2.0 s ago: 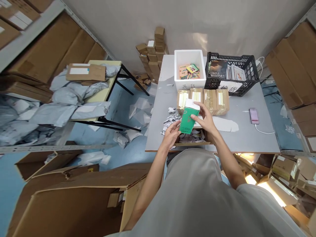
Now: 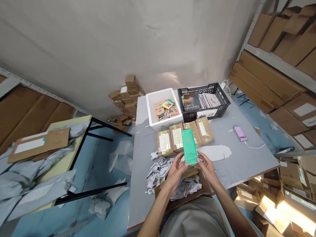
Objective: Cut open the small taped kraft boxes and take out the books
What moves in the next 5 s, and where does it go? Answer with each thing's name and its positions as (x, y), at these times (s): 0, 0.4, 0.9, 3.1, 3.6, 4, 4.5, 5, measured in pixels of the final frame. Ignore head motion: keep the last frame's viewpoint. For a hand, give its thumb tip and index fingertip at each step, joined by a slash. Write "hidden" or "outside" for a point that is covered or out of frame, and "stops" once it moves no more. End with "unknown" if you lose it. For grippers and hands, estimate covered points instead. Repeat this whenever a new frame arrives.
green and pink book box: (189, 147) (190, 100) (185, 96) stops
bunch of crumpled white paper: (159, 171) (159, 171) (159, 171) (168, 166) (162, 164) (169, 175) (188, 188) (190, 190)
left hand: (188, 163)/(185, 154) (190, 111)/(186, 107) (149, 186)/(147, 184) (167, 174)/(163, 166) (161, 169)/(155, 162) (165, 187)/(158, 173) (182, 200)/(180, 187) (179, 202)/(179, 190)
right hand: (197, 159)/(195, 152) (195, 104)/(192, 105) (199, 157)/(199, 154) (173, 172)/(172, 159) (165, 167)/(165, 154) (172, 188)/(171, 164) (190, 199)/(188, 179) (194, 195)/(193, 177)

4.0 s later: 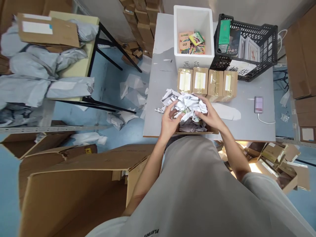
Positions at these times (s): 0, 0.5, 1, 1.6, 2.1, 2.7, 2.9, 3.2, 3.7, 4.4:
bunch of crumpled white paper: (188, 106) (195, 125) (195, 128) (193, 125) (192, 126) (192, 126) (192, 126) (192, 126) (192, 126) hidden
bunch of crumpled white paper: hidden (176, 106) (176, 106) (176, 106) (176, 106) (178, 109) (179, 108) (178, 107) (174, 98) (193, 131)
left hand: (185, 112)/(178, 100) (191, 129)/(190, 121) (187, 130)/(188, 124) (186, 130)/(186, 125) (170, 117)/(169, 113) (174, 122)/(164, 109) (175, 120)/(167, 105) (178, 114)/(172, 103) (172, 103)/(167, 90) (188, 136)/(189, 122)
right hand: (194, 112)/(194, 96) (201, 129)/(200, 117) (202, 129)/(203, 120) (202, 124)/(202, 116) (206, 111)/(205, 109) (195, 115)/(190, 101) (192, 115)/(187, 100) (184, 114)/(180, 103) (181, 103)/(177, 91) (199, 139)/(196, 124)

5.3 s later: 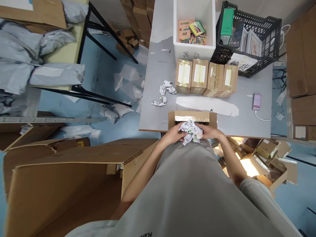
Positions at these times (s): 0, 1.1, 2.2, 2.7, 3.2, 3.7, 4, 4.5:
bunch of crumpled white paper: (191, 132) (191, 120) (192, 128) (192, 128) hidden hidden hidden hidden
small bunch of crumpled white paper: (164, 92) (164, 92) (161, 96) (158, 96) (188, 126) (189, 125) (189, 120) (191, 121)
left hand: (189, 135)/(189, 124) (184, 122)/(178, 112) (168, 106)/(154, 93) (159, 104)/(156, 91) (186, 136)/(189, 119) (188, 133)/(188, 121) (190, 128)/(186, 118) (163, 112)/(163, 111)
right hand: (196, 138)/(190, 126) (200, 124)/(201, 119) (168, 99)/(160, 88) (163, 101)/(156, 91) (194, 136)/(186, 120) (191, 131)/(190, 122) (190, 124)/(194, 118) (224, 123)/(221, 124)

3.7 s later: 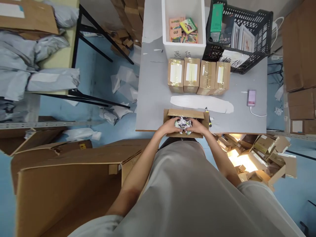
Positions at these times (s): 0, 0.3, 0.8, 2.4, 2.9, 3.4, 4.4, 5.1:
open kraft box: (186, 123) (186, 123) (186, 123) (300, 184) hidden hidden hidden hidden
small taped kraft box: (222, 77) (222, 77) (222, 77) (222, 77) (222, 77) (222, 77) (220, 78) (233, 91)
left hand: (181, 132)/(182, 120) (184, 127)/(180, 117) (156, 113)/(156, 112) (283, 165)/(280, 162) (248, 156)/(250, 155) (197, 142)/(196, 134) (195, 89)/(196, 85) (188, 103)/(189, 101)
right hand: (185, 130)/(184, 121) (184, 123)/(188, 117) (216, 121)/(214, 121) unknown

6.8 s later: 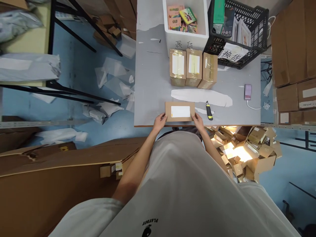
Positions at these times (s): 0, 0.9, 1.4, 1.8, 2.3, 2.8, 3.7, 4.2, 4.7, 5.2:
small taped kraft box: (180, 111) (179, 112) (179, 114) (178, 108) (176, 110) (176, 107) (182, 112) (184, 109) (177, 110) (188, 110)
left hand: (167, 114)/(167, 114) (164, 113)/(163, 112) (165, 122)/(164, 115) (165, 117)/(164, 113) (160, 118)/(161, 117) (161, 115)/(160, 113) (161, 111)/(163, 113) (173, 112)/(172, 111) (163, 110)/(163, 110) (175, 112)/(175, 114)
right hand: (192, 113)/(191, 113) (193, 111)/(192, 111) (191, 119)/(191, 116) (190, 116)/(191, 112) (192, 115)/(190, 116) (190, 113)/(190, 109) (195, 116)/(194, 113) (190, 111)/(191, 108) (186, 111)/(185, 110) (200, 109)/(200, 107)

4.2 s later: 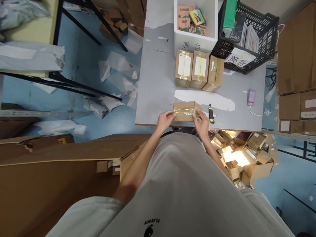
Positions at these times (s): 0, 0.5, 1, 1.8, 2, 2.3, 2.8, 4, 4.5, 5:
small taped kraft box: (187, 111) (179, 111) (191, 112) (179, 113) (183, 113) (190, 115) (186, 111) (166, 110) (177, 114) (175, 115)
left hand: (176, 113)/(175, 112) (166, 111)/(166, 111) (178, 113)/(177, 116) (166, 115)/(164, 112) (174, 118)/(171, 113) (195, 130)/(196, 121) (178, 118)/(176, 109) (152, 110)/(149, 104) (163, 113)/(162, 112) (176, 80)/(170, 75)
right hand: (194, 114)/(194, 111) (190, 114)/(188, 112) (204, 113)/(204, 111) (192, 115)/(191, 114) (197, 116)/(195, 114) (203, 116)/(200, 115) unknown

